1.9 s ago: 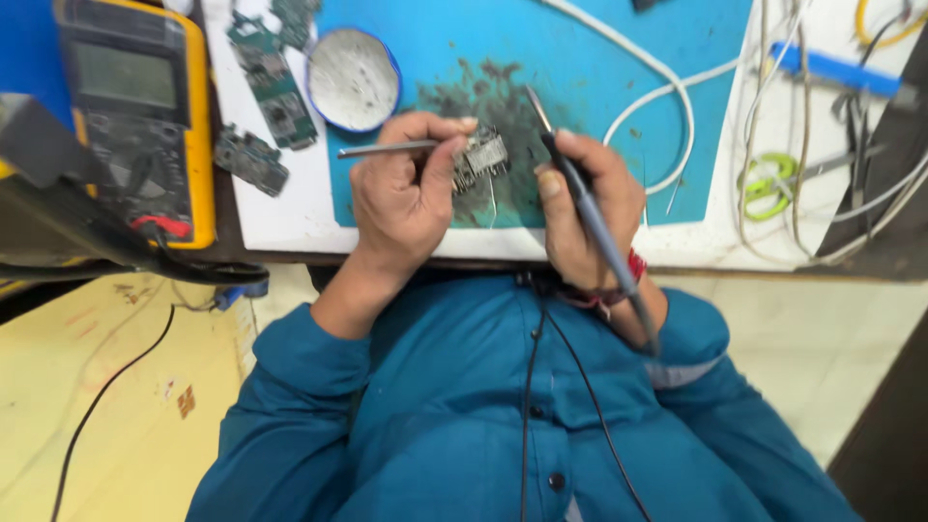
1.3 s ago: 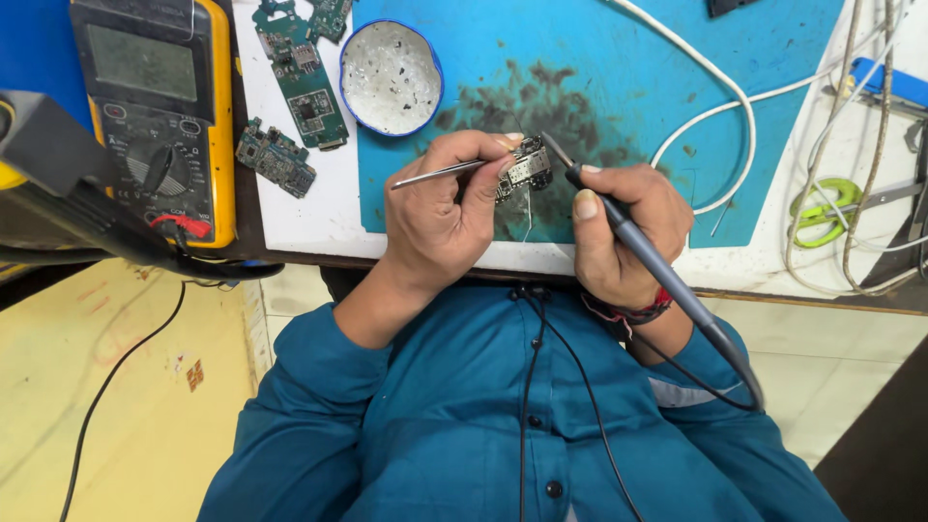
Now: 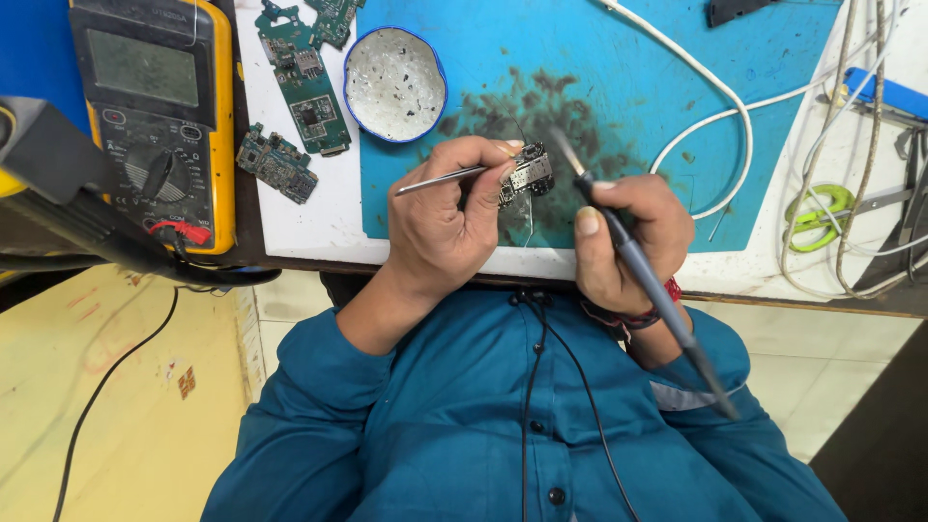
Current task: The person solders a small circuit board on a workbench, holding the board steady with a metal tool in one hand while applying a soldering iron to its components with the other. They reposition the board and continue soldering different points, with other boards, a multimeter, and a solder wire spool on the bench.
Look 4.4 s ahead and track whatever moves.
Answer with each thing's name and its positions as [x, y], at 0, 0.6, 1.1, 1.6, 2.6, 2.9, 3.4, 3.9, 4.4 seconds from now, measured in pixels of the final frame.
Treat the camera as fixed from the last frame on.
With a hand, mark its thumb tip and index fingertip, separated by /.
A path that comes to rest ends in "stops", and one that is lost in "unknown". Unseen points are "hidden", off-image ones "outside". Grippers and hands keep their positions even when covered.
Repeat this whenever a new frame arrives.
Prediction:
right hand: [589, 202]/[605, 188] [575, 200]/[587, 202] [575, 199]/[588, 207] [574, 199]/[584, 203] [579, 194]/[589, 202] stops

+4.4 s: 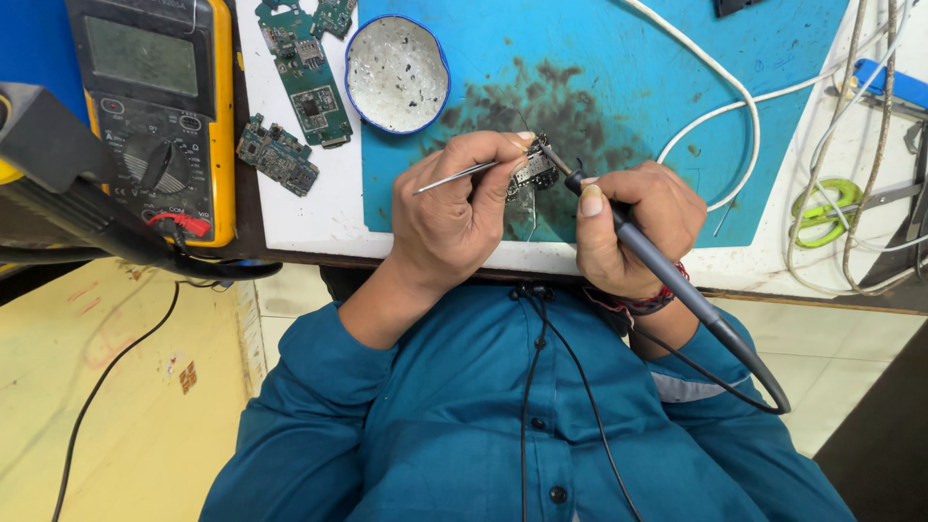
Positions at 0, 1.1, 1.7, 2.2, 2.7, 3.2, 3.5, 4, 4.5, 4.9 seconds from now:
grey soldering iron: [651, 255] [649, 253] [656, 252] [653, 251] [643, 222] [664, 247] stops
metal tweezers: [463, 174] [459, 169] [460, 166] [459, 166] [449, 161] [456, 161] stops
right hand: [588, 183]/[600, 192] [585, 184]/[600, 190] [599, 182]/[608, 188] [592, 180]/[606, 189] [591, 173]/[630, 159] [590, 185]/[612, 186] [589, 184]/[607, 187] stops

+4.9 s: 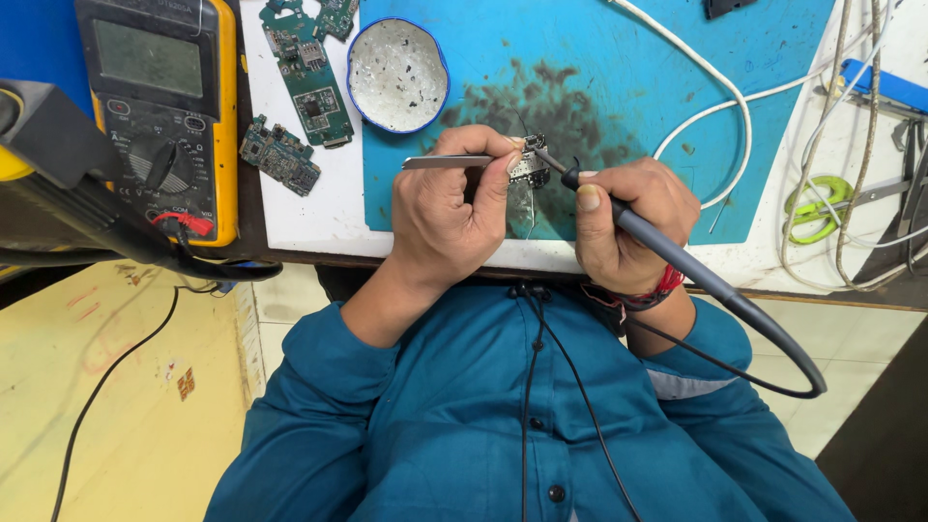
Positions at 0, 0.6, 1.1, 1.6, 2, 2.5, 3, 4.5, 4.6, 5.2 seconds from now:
grey soldering iron: [652, 238] [646, 235] [645, 236] [646, 234] [649, 233] [668, 239] [671, 228] stops
right hand: [583, 177]/[594, 182] [579, 176]/[590, 182] [578, 177]/[590, 180] [580, 175]/[592, 180] [580, 176]/[591, 178] [603, 183]/[614, 184] [596, 172]/[602, 176] stops

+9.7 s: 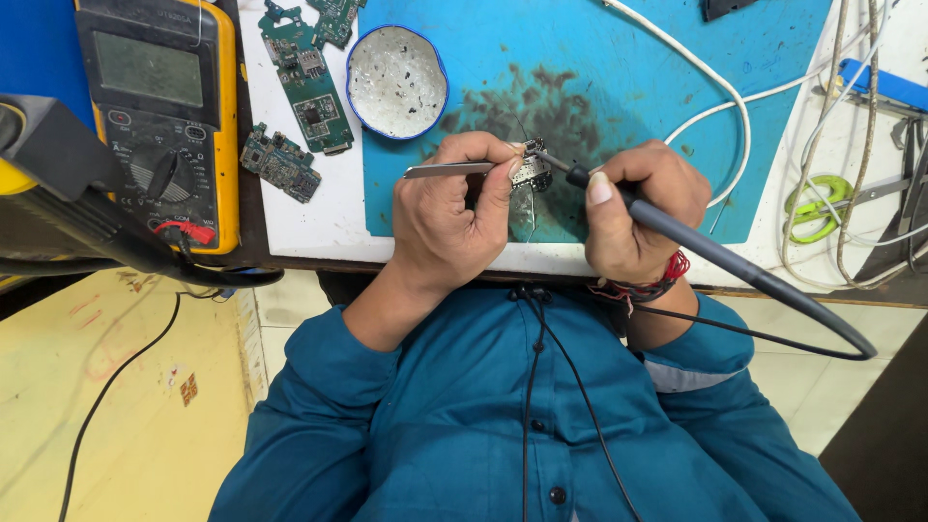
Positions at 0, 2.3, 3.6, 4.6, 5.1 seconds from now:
grey soldering iron: [676, 231] [573, 289] [643, 303] [638, 310] [638, 313]
metal tweezers: [460, 170] hidden [443, 207] [469, 206] [468, 207]
small black circuit board with silver shield: [529, 168] [538, 243] [532, 187] stops
left hand: [514, 156]/[504, 150] outside [514, 203]/[512, 191] [525, 202]/[519, 193] [526, 204]/[518, 195]
right hand: [599, 174]/[608, 181] [529, 276]/[562, 222] [600, 248]/[610, 234] [581, 246]/[589, 243] [579, 249]/[589, 247]

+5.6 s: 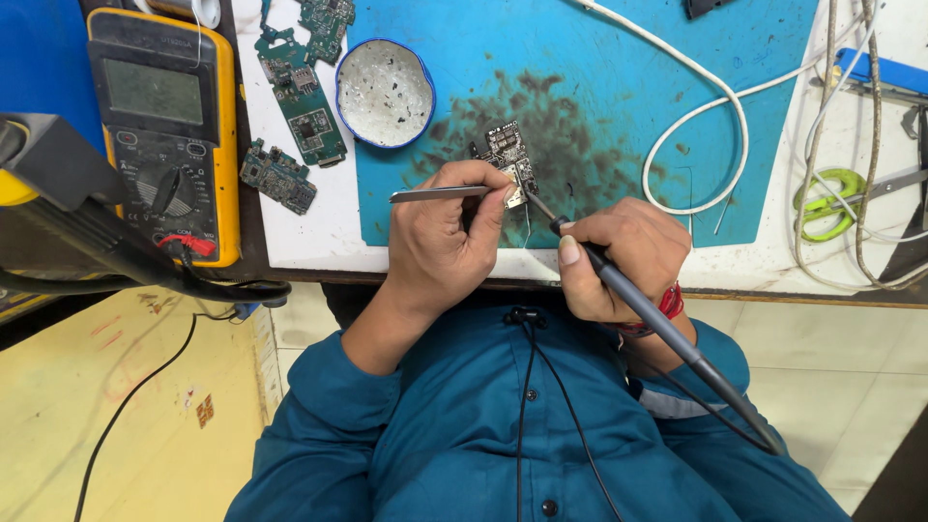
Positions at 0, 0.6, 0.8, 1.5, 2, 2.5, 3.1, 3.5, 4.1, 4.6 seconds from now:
grey soldering iron: [631, 294] [627, 292] [628, 291] [632, 294] [606, 295] [609, 297] [608, 295] [608, 295] [613, 301] [632, 308]

